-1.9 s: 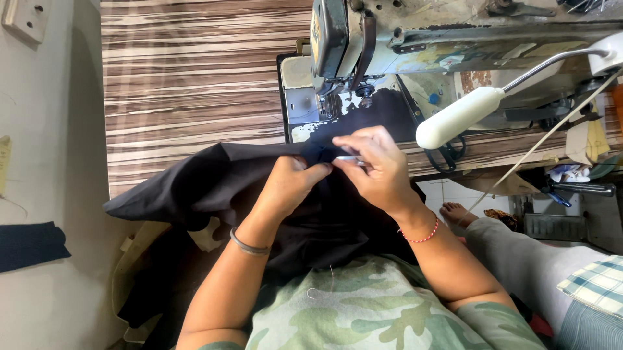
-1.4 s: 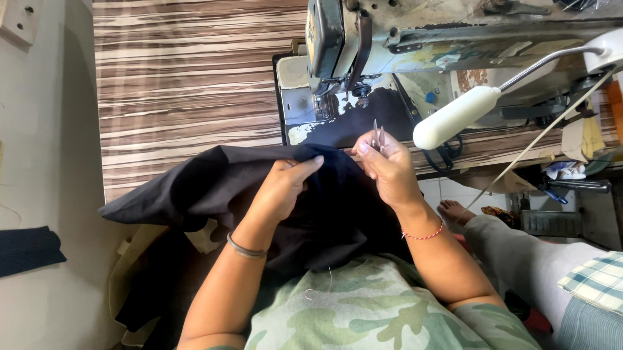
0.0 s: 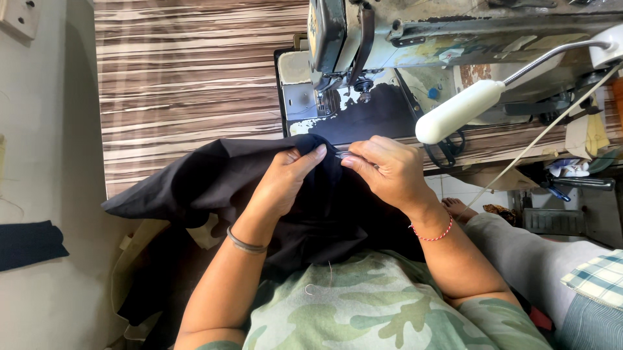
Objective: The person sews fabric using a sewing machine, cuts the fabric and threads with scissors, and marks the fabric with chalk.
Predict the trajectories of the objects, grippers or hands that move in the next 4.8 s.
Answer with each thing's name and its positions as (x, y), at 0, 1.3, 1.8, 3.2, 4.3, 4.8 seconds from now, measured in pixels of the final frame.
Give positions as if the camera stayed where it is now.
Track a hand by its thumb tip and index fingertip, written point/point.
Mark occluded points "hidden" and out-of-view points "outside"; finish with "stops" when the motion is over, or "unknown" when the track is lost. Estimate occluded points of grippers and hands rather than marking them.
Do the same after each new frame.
black fabric garment: (287, 199) (286, 202) (287, 204) (262, 192) (271, 194) (291, 208)
small metal thread snips: (350, 156) (357, 153) (380, 127) (307, 153) (364, 112) (382, 116)
left hand: (325, 145)/(333, 146) (322, 159)/(326, 169) (329, 163)/(322, 179) (259, 139)/(238, 117) (236, 152)/(241, 114) (291, 129)/(293, 148)
right hand: (343, 154)/(349, 153) (345, 155)/(349, 144) (358, 134)/(354, 140) (308, 150)/(306, 153) (364, 126)/(370, 104) (321, 197)/(325, 145)

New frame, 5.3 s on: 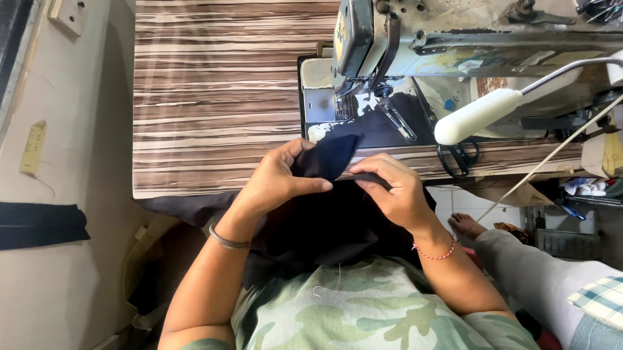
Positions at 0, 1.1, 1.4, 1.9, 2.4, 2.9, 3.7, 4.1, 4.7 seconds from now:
black fabric garment: (316, 214) (329, 211) (326, 212) (329, 213) (329, 212) (329, 211) (305, 208) (295, 203) (292, 202)
left hand: (338, 181)/(328, 158) (336, 179)/(330, 149) (337, 177)/(326, 152) (342, 176)/(335, 146) (342, 178)/(334, 134) (339, 180)/(329, 135) (266, 158)/(274, 138) (348, 193)/(333, 169) (349, 196)/(333, 170)
right hand: (355, 179)/(351, 175) (362, 153)/(360, 151) (368, 157)/(365, 163) (386, 147)/(377, 155) (376, 160)/(374, 162) (382, 160)/(382, 156) (381, 153)/(393, 142) (375, 149)/(382, 147) (343, 152)/(349, 156)

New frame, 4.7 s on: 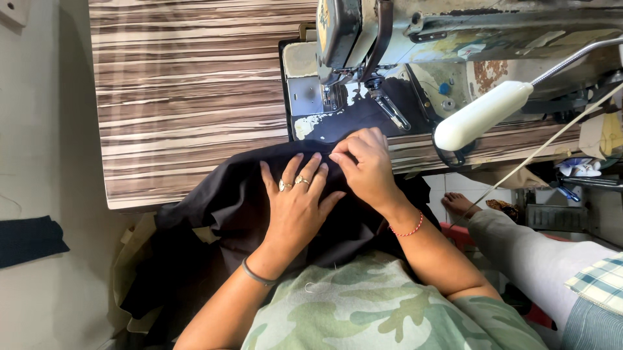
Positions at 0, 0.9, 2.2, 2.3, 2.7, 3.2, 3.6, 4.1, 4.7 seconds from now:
black fabric garment: (282, 204) (294, 203) (199, 179) (197, 180) (215, 176) (231, 174) (234, 163) (240, 153) (236, 161)
right hand: (334, 148)/(340, 151) (376, 130)/(377, 129) (348, 204)/(339, 196) (345, 233)/(326, 204) (344, 211)/(341, 210) (385, 189)/(363, 114) (319, 185)/(313, 161) (347, 153)/(335, 141) (345, 158)/(342, 147)

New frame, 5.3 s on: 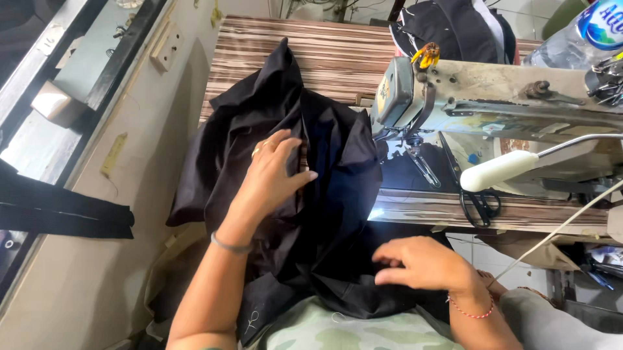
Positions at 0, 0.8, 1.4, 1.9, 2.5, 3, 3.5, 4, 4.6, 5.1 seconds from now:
black fabric garment: (292, 194) (294, 189) (293, 189) (282, 187) (286, 185) (286, 188) (290, 187) (288, 179) (296, 190) (295, 203)
left hand: (314, 183)/(303, 141) (254, 181)/(262, 185) (258, 189)/(249, 177) (364, 229)/(362, 207) (359, 232)/(362, 208) (357, 228)/(358, 210) (358, 228)/(360, 210) (286, 128)/(282, 123) (259, 86)/(247, 70) (254, 107)/(255, 94)
right hand: (377, 278)/(376, 260) (350, 213)/(345, 191) (366, 200)/(365, 198) (356, 178)/(362, 168) (434, 160)/(435, 163) (382, 180)/(391, 180) (385, 187)/(389, 185) (371, 176)/(370, 160) (368, 184)/(360, 179) (371, 220)/(356, 216)

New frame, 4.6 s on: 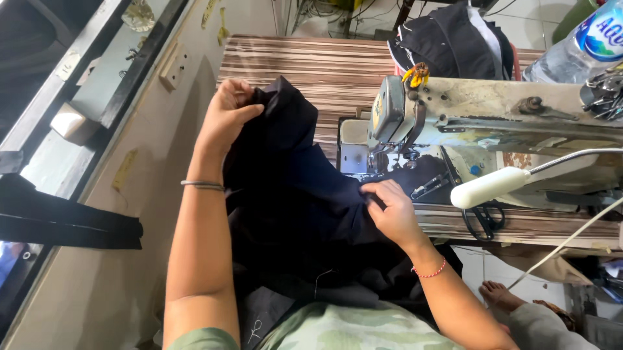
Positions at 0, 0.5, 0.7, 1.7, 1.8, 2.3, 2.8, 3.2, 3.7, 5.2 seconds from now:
black fabric garment: (297, 204) (294, 218) (286, 230) (298, 230) (302, 231) (315, 214) (294, 212) (296, 226) (297, 219) (290, 219)
left hand: (261, 104)/(249, 89) (256, 125)/(257, 112) (226, 131)/(231, 120) (323, 239)/(309, 220) (322, 231)/(314, 224) (255, 157)/(263, 133) (247, 144)/(230, 114) (305, 330)/(312, 303) (222, 206)/(233, 198) (212, 206)/(220, 213)
right hand: (368, 198)/(360, 193) (369, 235)/(354, 232) (378, 264)/(362, 267) (365, 267)/(348, 267) (364, 268)/(347, 267) (364, 269)/(344, 270) (363, 287)/(343, 294) (468, 298)/(451, 298) (387, 213)/(384, 183) (367, 221)/(365, 189)

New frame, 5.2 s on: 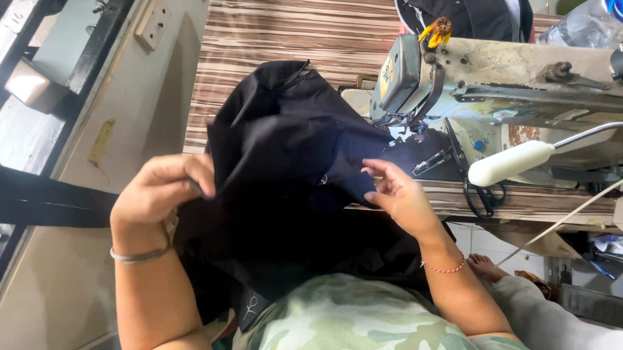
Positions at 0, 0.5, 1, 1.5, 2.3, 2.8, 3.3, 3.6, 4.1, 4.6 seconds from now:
black fabric garment: (287, 194) (278, 197) (276, 201) (289, 190) (245, 183) (278, 192) (280, 196) (274, 207) (296, 208) (300, 204)
left hand: (202, 180)/(210, 188) (176, 189)/(147, 197) (192, 164)/(174, 149) (313, 264)/(335, 242) unknown
right hand: (367, 197)/(365, 163) (386, 183)/(378, 185) (381, 221)/(374, 224) (354, 272)/(354, 261) (398, 170)/(371, 175) (361, 198)/(328, 177) (341, 209)/(335, 214) (336, 170)/(336, 146) (370, 258)/(366, 265) (326, 186)/(317, 161)

